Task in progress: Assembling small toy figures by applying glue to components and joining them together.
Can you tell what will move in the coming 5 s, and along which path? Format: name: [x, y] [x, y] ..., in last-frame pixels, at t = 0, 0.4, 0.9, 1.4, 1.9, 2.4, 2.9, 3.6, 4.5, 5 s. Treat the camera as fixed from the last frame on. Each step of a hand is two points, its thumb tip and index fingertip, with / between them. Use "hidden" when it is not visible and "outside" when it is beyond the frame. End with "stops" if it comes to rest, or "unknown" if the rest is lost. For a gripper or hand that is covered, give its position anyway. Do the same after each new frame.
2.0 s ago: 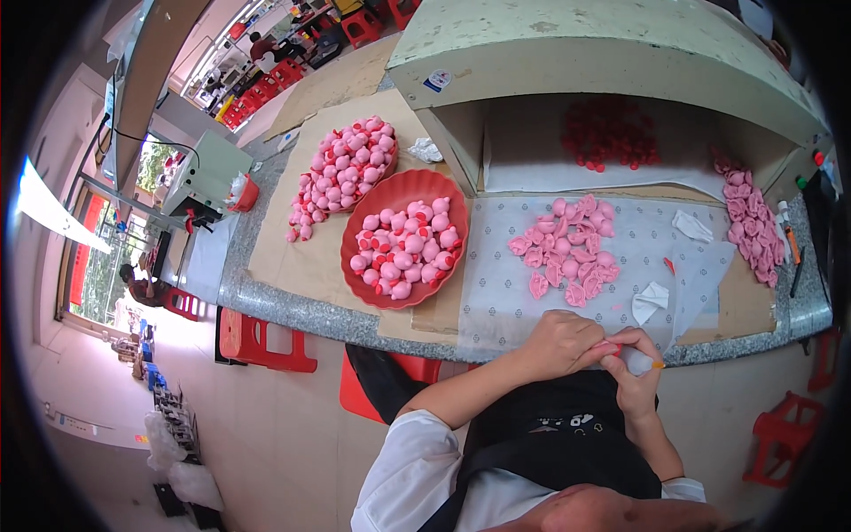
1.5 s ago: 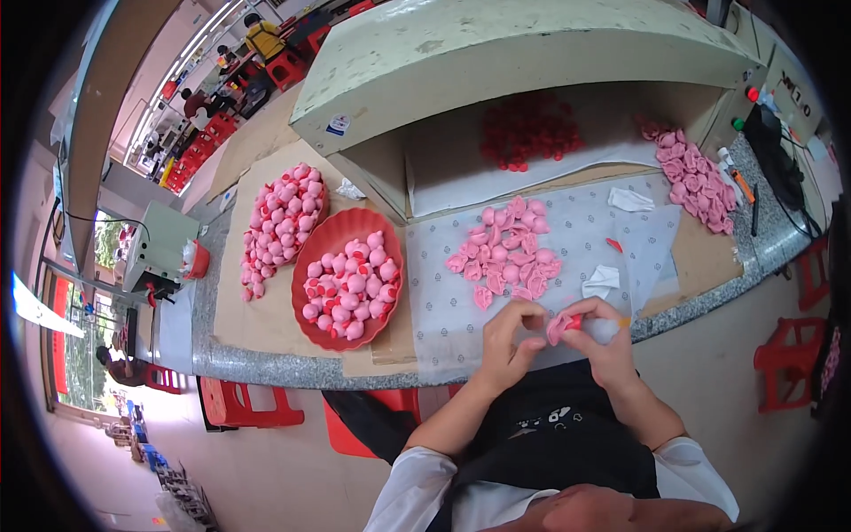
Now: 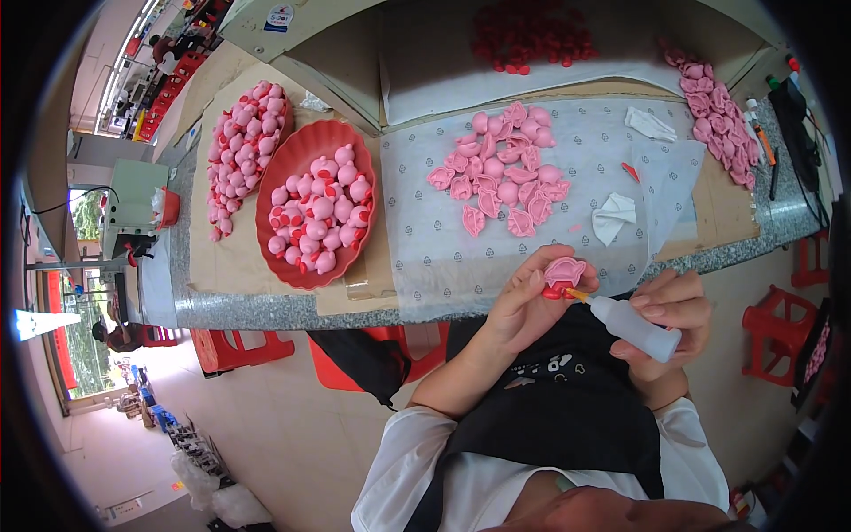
right hand: [597, 351]/[651, 312] [583, 350]/[634, 310] [581, 353]/[636, 319] [579, 351]/[629, 319] [587, 342]/[638, 315] [596, 334]/[649, 307] [597, 332]/[650, 305] [589, 344]/[637, 316] [607, 343]/[656, 312] [586, 355]/[639, 322]

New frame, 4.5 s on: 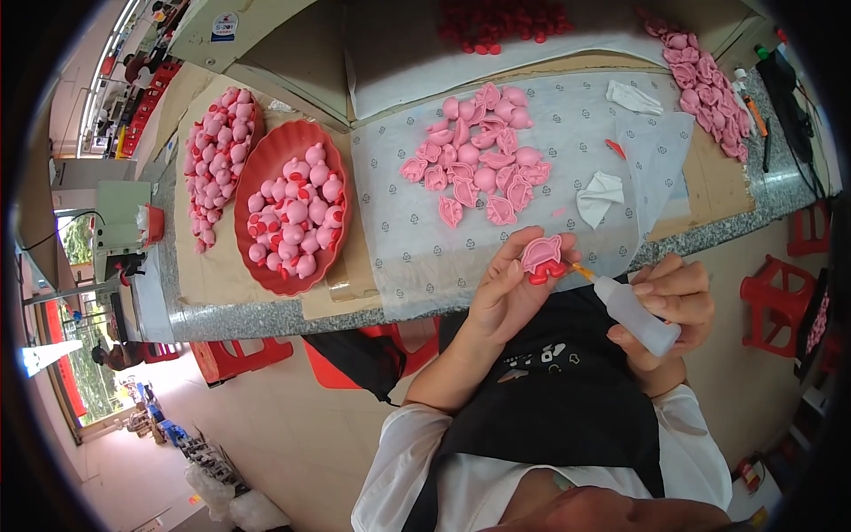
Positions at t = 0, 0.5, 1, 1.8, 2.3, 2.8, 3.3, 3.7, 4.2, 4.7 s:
small glue bottle with orange nozzle: [633, 314] [616, 326] [607, 331] [602, 319] [735, 187] [712, 134] [728, 192] [730, 189] [634, 264] [626, 269]
pink toy half with red feet: [543, 258] [544, 258] [547, 259] [551, 258] [493, 248] [513, 244] [519, 240] [541, 245] [574, 257] [572, 264]
pink toy half shell: hidden hidden hidden hidden hidden hidden [715, 182] [713, 182] [591, 259] [584, 264]
left hand: [512, 267]/[536, 226] [516, 269]/[540, 225] [521, 270]/[545, 228] [526, 270]/[550, 228] [463, 262]/[484, 219] [485, 255]/[500, 213] [492, 254]/[508, 211] [511, 248]/[535, 212] [561, 261]/[575, 218] [570, 276]/[578, 222]
right hand: [597, 338]/[649, 304] [577, 350]/[631, 316] [571, 358]/[621, 321] [565, 346]/[618, 312] [723, 192]/[740, 176] [695, 136]/[706, 129] [719, 195]/[725, 178] [719, 198]/[725, 179] [590, 288]/[599, 248] [587, 295]/[588, 249]

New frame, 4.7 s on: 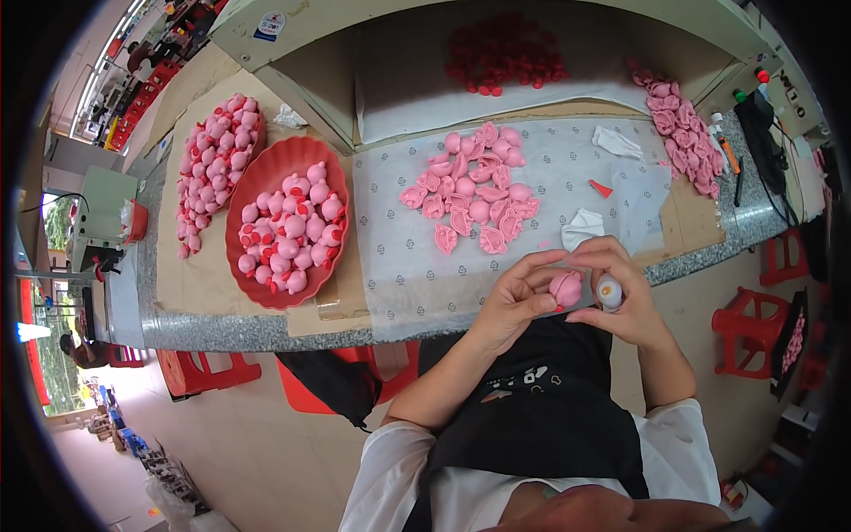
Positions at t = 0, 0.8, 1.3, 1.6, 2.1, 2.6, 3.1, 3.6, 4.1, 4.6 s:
small glue bottle with orange nozzle: [608, 291] [594, 286] [572, 278] [581, 276] [587, 318] [591, 312] [592, 303] [594, 296] [612, 251] [594, 233]
pink toy half with red feet: [558, 289] [567, 308] [554, 299] [554, 298] [551, 299] [539, 300] [536, 297] [534, 297] [533, 290] [521, 269]
pink toy half shell: [569, 289] [572, 302] [553, 293] [555, 292] [556, 300] [543, 302] [539, 300] [536, 298] [533, 285] [520, 264]
left hand: [556, 299]/[563, 252] [557, 317]/[575, 278] [550, 311]/[561, 283] [544, 311]/[559, 277] [547, 317]/[545, 290] [517, 304]/[520, 287] [515, 305]/[514, 294] [539, 324]/[528, 272] [510, 286]/[549, 275] [499, 265]/[529, 255]
right hand: [572, 316]/[574, 274] [583, 315]/[554, 296] [570, 298]/[539, 288] [567, 301]/[543, 279] [545, 311]/[560, 283] [541, 326]/[553, 292] [542, 318]/[556, 298] [546, 309]/[558, 292] [578, 268]/[570, 234] [590, 241]/[592, 225]

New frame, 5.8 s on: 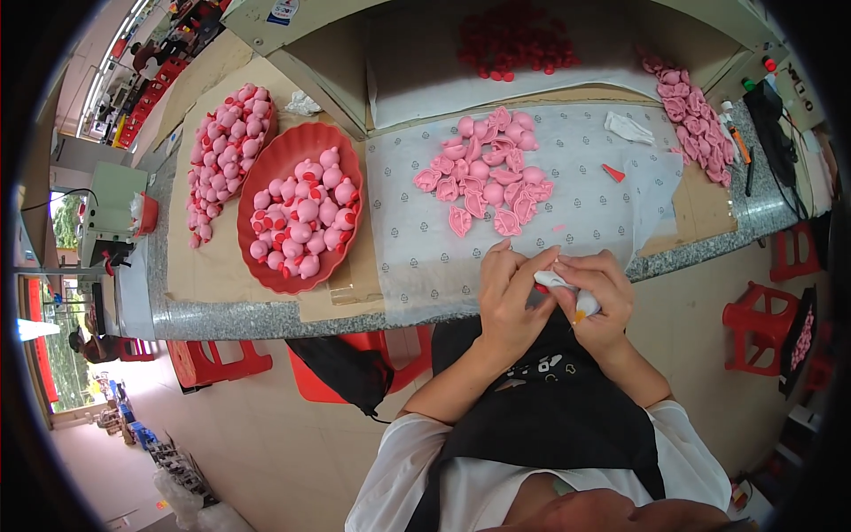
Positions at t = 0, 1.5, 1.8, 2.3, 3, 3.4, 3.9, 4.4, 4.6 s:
small glue bottle with orange nozzle: [586, 305] [588, 282] [573, 250] [621, 216] [661, 238] [644, 247] [649, 272] [625, 274] [605, 290]
pink toy half with red feet: [543, 286] [549, 273] [531, 236] [271, 110] [610, 232] [608, 254] [578, 266] [574, 275] [552, 277]
pink toy half shell: hidden [552, 273] [534, 236] [267, 109] [615, 225] [612, 246] [576, 265] [575, 276] [552, 280]
crumpled white tissue: [553, 278] [591, 225] stops
left hand: [556, 282]/[553, 248] [532, 273]/[536, 259] [521, 246]/[520, 221] [295, 103]/[265, 79] [583, 208]/[619, 221] [591, 228]/[619, 245] [591, 280]/[585, 245] [566, 290]/[572, 260] [529, 284]/[545, 261]
right hand: [552, 287]/[563, 268] [544, 292]/[554, 256] [529, 262]/[542, 225] [583, 223]/[586, 193] [629, 256]/[622, 203] [618, 264]/[606, 233] [605, 286]/[610, 249] [581, 286]/[592, 271] [564, 285]/[570, 278]

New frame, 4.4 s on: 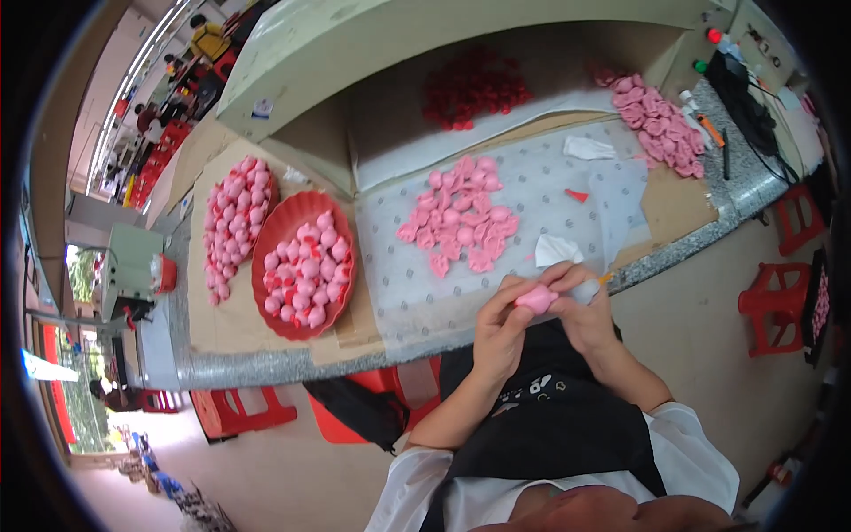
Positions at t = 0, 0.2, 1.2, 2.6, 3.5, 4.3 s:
small glue bottle with orange nozzle: [586, 290] [569, 308] [528, 309] [576, 246] [570, 284] [572, 307]
pink toy half with red feet: [536, 299] [515, 305] [451, 307] hidden hidden hidden
pink toy half shell: [537, 301] [517, 307] [454, 306] hidden hidden hidden
pink toy half shell: hidden hidden hidden [481, 245] [525, 277] [532, 306]
red toy feet piece: hidden hidden hidden [544, 243] [537, 271] [547, 305]
left hand: [530, 314]/[532, 287] [494, 313]/[507, 292] [451, 314]/[447, 294] [499, 250]/[484, 219] [522, 285]/[518, 267] [538, 302]/[521, 309]
right hand: [546, 308]/[554, 293] [528, 310]/[534, 303] [504, 317]/[496, 292] [544, 252]/[542, 227] [535, 284]/[535, 260] [535, 318]/[536, 301]

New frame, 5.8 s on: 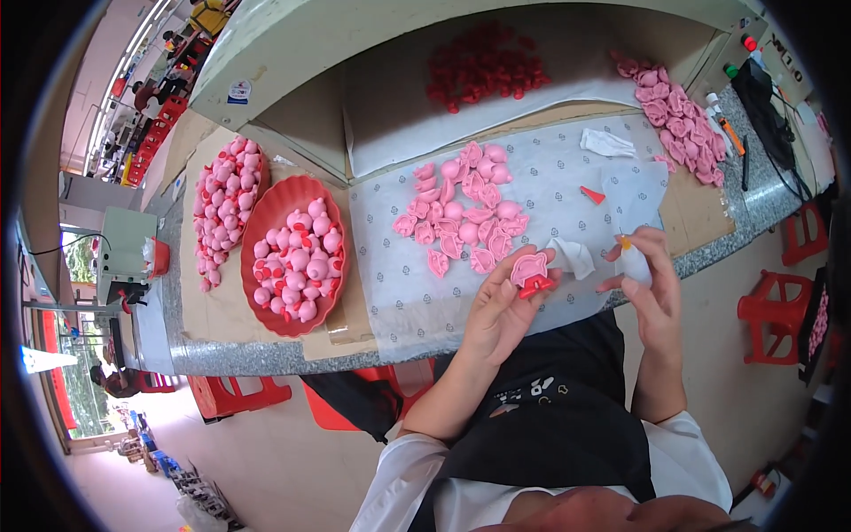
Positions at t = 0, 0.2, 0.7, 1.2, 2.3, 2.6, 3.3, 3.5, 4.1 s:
small glue bottle with orange nozzle: [634, 263] [653, 276] [609, 330] [592, 337] [591, 343] [591, 342] [599, 333] [604, 332] [607, 331]
pink toy half shell: [529, 269] [536, 272] [539, 287] stops
red toy feet piece: [536, 285] [538, 291] [538, 305] stops
left hand: [506, 283]/[529, 245] [509, 284]/[538, 252] [514, 297]/[537, 261] [516, 297]/[541, 264] [522, 303]/[547, 268] [524, 303]/[548, 268] [522, 303]/[542, 264] [520, 303]/[543, 267] [516, 301]/[539, 262]
right hand: [628, 280]/[634, 243] [642, 291]/[659, 261] [577, 353]/[631, 314] [558, 362]/[605, 324] [558, 363]/[604, 331] [561, 358]/[602, 335] [566, 351]/[610, 327] [570, 349]/[615, 326] [573, 348]/[620, 323]

